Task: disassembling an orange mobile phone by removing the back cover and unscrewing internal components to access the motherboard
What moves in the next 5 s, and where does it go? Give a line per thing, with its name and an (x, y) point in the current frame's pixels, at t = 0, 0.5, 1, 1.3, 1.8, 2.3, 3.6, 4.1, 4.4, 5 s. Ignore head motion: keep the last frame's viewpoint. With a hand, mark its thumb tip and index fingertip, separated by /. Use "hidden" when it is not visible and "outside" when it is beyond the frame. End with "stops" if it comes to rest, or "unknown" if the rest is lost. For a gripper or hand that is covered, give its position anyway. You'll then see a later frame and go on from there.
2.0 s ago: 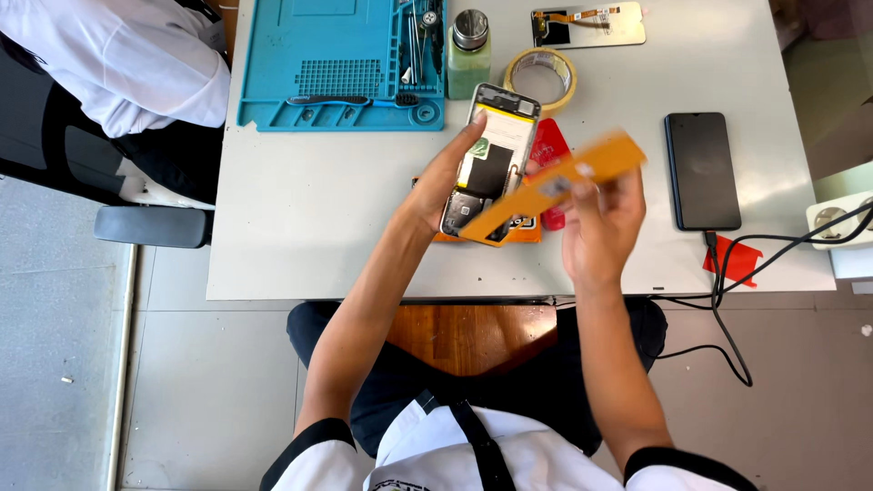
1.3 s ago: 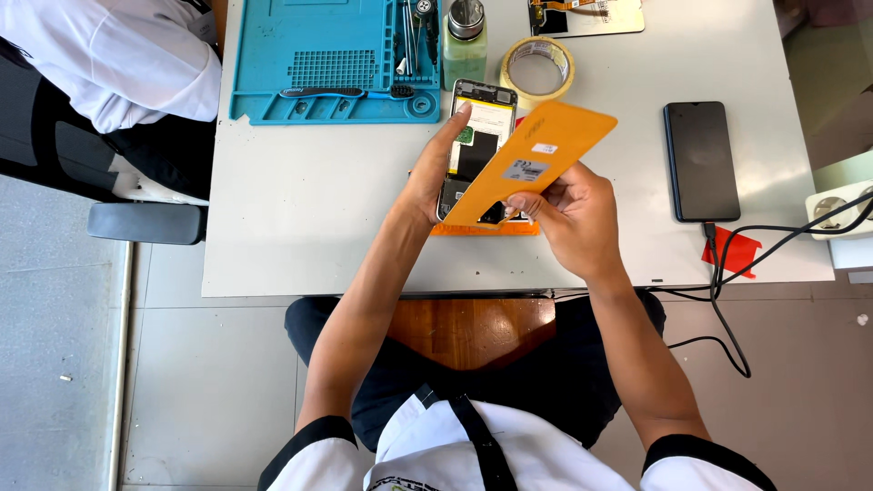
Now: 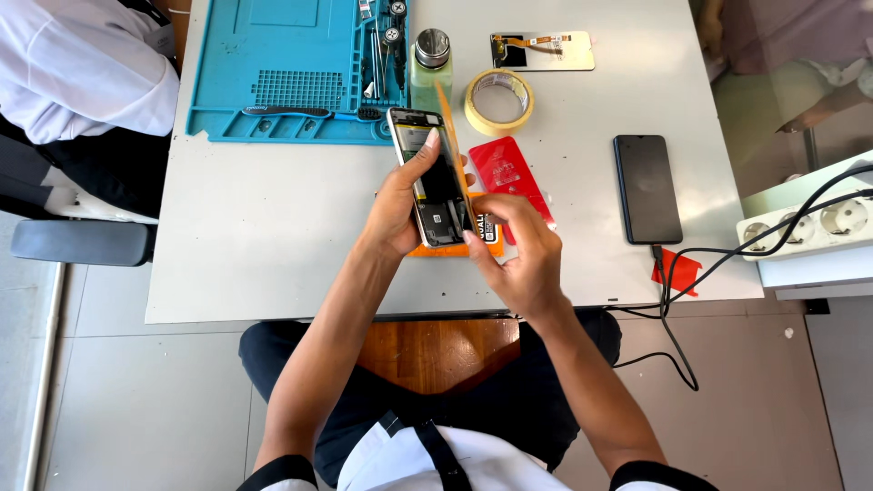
opened phone body with exposed battery: (430, 179) (422, 171) (419, 174) (423, 177) (432, 180) (408, 205) (384, 263) (431, 233) (510, 222) (432, 246)
orange phone back cover with black inside: (456, 160) (460, 152) (470, 145) (478, 142) (492, 147) (589, 151) (579, 136) (571, 120) stops
flat orange LCD box: (460, 248) (460, 248) (460, 248) (460, 248) (460, 248) (460, 248) (460, 248) (460, 248) (434, 235) (443, 277)
left hand: (435, 137)/(460, 154) (429, 144)/(424, 131) (426, 150)/(421, 137) (429, 151)/(425, 139) (435, 156)/(432, 147) (413, 184)/(426, 162) (379, 246)/(415, 230) (427, 203)/(426, 195) (439, 233)/(442, 206) (415, 297)/(375, 204)
right hand: (455, 236)/(467, 211) (479, 224)/(486, 220) (488, 221)/(497, 217) (490, 221)/(499, 220) (484, 221)/(500, 213) (518, 211)/(530, 206) (588, 167)/(593, 172) (489, 248)/(478, 220) (514, 234)/(504, 203) (426, 286)/(415, 219)

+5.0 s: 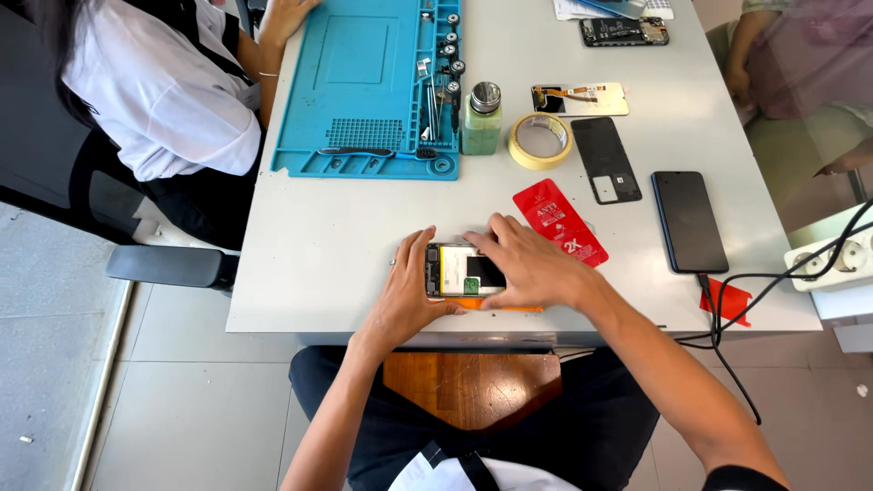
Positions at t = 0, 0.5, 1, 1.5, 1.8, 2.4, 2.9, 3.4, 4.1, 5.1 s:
opened phone body with exposed battery: (480, 271) (491, 272) (496, 271) (490, 277) (490, 277) (490, 277) (485, 270) (486, 268) (532, 225) (499, 272)
black precision screwdriver: hidden hidden (454, 88) (456, 102) (496, 64) (538, 152) (582, 198) (551, 313) (585, 228) (516, 217)
left hand: (468, 314)/(434, 230) (468, 308)/(458, 243) (471, 301)/(454, 235) (426, 140)/(445, 137) (454, 141)/(468, 134) (507, 229)/(497, 210) (476, 299)/(459, 229) (474, 306)/(461, 246) (556, 272)/(495, 230) (470, 309)/(460, 239)
right hand: (478, 305)/(467, 244) (465, 271)/(460, 227) (457, 84)/(446, 55) (449, 88)/(443, 69) (496, 47)/(508, 27) (540, 144)/(555, 116) (554, 206)/(624, 158) (545, 311)/(531, 298) (562, 230)/(563, 218) (504, 227)/(504, 231)

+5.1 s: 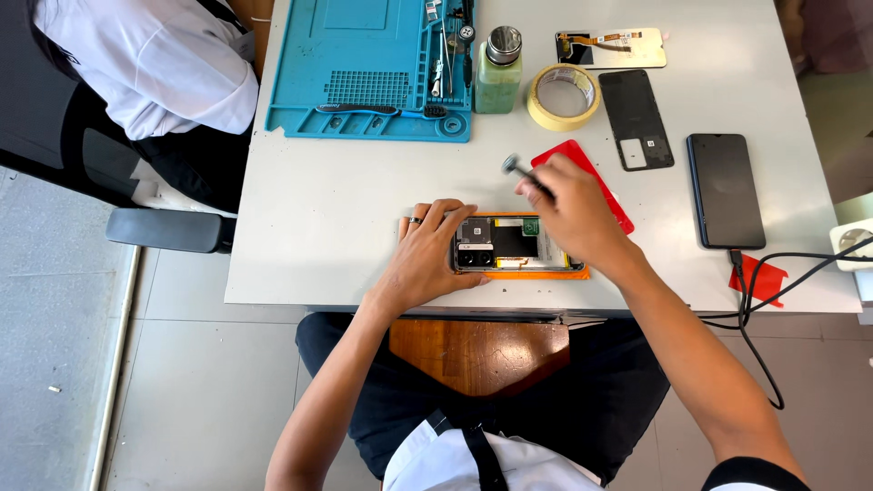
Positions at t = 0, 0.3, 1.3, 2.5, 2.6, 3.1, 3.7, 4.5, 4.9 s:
black precision screwdriver: (537, 184) (554, 156) (510, 163) (496, 188) (493, 198) (489, 188) (493, 187) (496, 186) (500, 185)
right hand: (524, 195)/(523, 200) (534, 159)/(526, 165) (491, 181)/(526, 118) (487, 204)/(502, 151) (485, 210)/(494, 164) (488, 199)/(490, 157) (486, 199)/(493, 155) (483, 209)/(499, 155) (491, 202)/(501, 149)

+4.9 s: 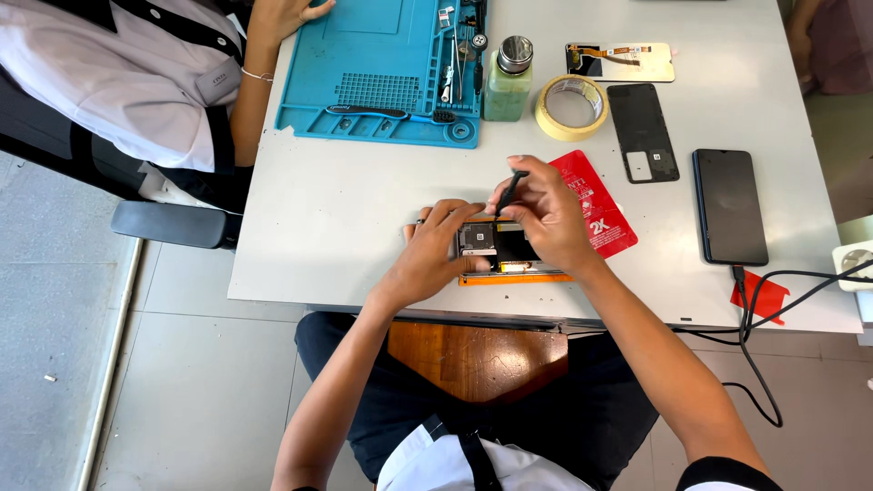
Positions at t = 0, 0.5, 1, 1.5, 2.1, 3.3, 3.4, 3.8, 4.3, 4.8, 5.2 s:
black precision screwdriver: (509, 192) (532, 169) (529, 174) (506, 170) (472, 203) (481, 190) (481, 188) (478, 190) (479, 188) (480, 187) (496, 178)
left hand: (492, 279)/(484, 209) (486, 210)/(483, 211) (420, 142)/(423, 127) (480, 291)/(471, 220) (480, 287)/(467, 223) (479, 288)/(467, 220) (479, 287)/(466, 222) (480, 287)/(467, 220) (480, 287)/(466, 221) (480, 287)/(467, 222) (479, 232)/(467, 217)
right hand: (499, 208)/(511, 157) (517, 187)/(554, 131) (513, 191)/(554, 132) (488, 181)/(527, 123) (464, 217)/(466, 177) (479, 195)/(483, 153) (466, 206)/(485, 154) (473, 200)/(476, 155) (470, 202)/(475, 152) (472, 206)/(487, 149) (484, 195)/(514, 134)

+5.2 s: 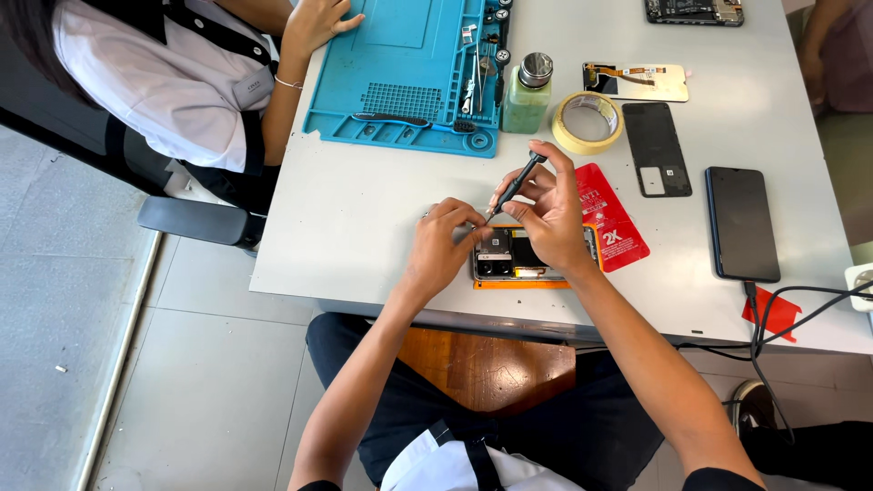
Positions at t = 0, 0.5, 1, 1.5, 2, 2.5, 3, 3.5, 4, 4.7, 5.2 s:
black precision screwdriver: (516, 184) (538, 169) (499, 192) (490, 204) (481, 202) (483, 198) (485, 195) (485, 198) (506, 184) (526, 170) (502, 203)
left hand: (496, 236)/(485, 222) (435, 133)/(439, 137) (486, 300)/(483, 219) (485, 292)/(478, 229) (483, 291)/(478, 229) (483, 291)/(479, 229) (483, 292)/(478, 229) (484, 292)/(479, 227) (486, 291)/(482, 224) (433, 133)/(438, 134) (488, 267)/(476, 208)
right hand: (503, 200)/(535, 143) (526, 182)/(570, 129) (483, 213)/(509, 158) (483, 216)/(487, 172) (477, 208)/(475, 169) (475, 213)/(483, 163) (479, 211)/(488, 163) (471, 219)/(483, 166) (495, 203)/(515, 142) (517, 177)/(550, 125) (492, 221)/(511, 165)

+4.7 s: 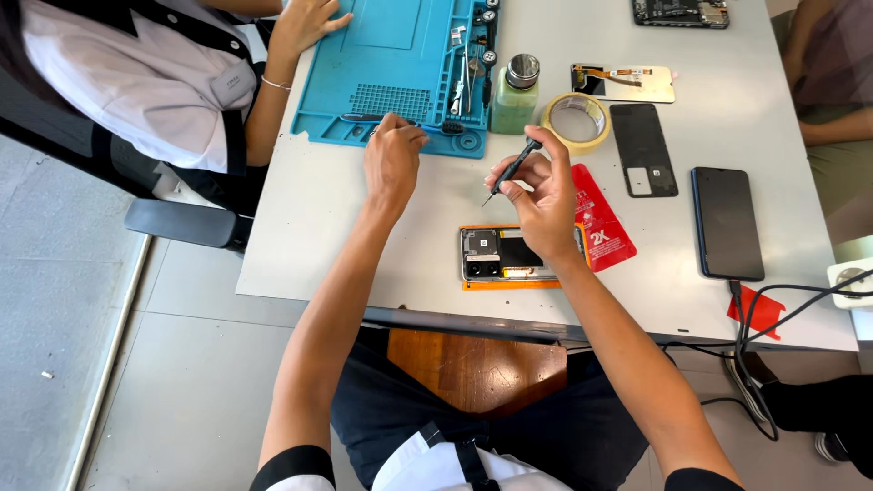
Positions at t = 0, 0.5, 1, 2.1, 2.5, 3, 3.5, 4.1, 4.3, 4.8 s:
black precision screwdriver: (510, 170) (487, 203) (486, 208) (485, 227) (484, 218) (483, 218) (484, 215) (483, 214) (482, 221) (478, 223)
left hand: (420, 134)/(425, 135) (474, 268)/(462, 208) (474, 290)/(469, 225) (473, 288)/(470, 226) (474, 287)/(470, 225) (476, 289)/(469, 225) (472, 287)/(466, 224) (475, 289)/(470, 244) stops
right hand: (502, 178)/(534, 126) (478, 221)/(496, 165) (476, 226)/(489, 174) (475, 236)/(471, 202) (471, 237)/(483, 188) (474, 232)/(486, 188) (479, 226)/(482, 184) (472, 233)/(483, 184) (481, 228)/(481, 191) (476, 230)/(468, 195)

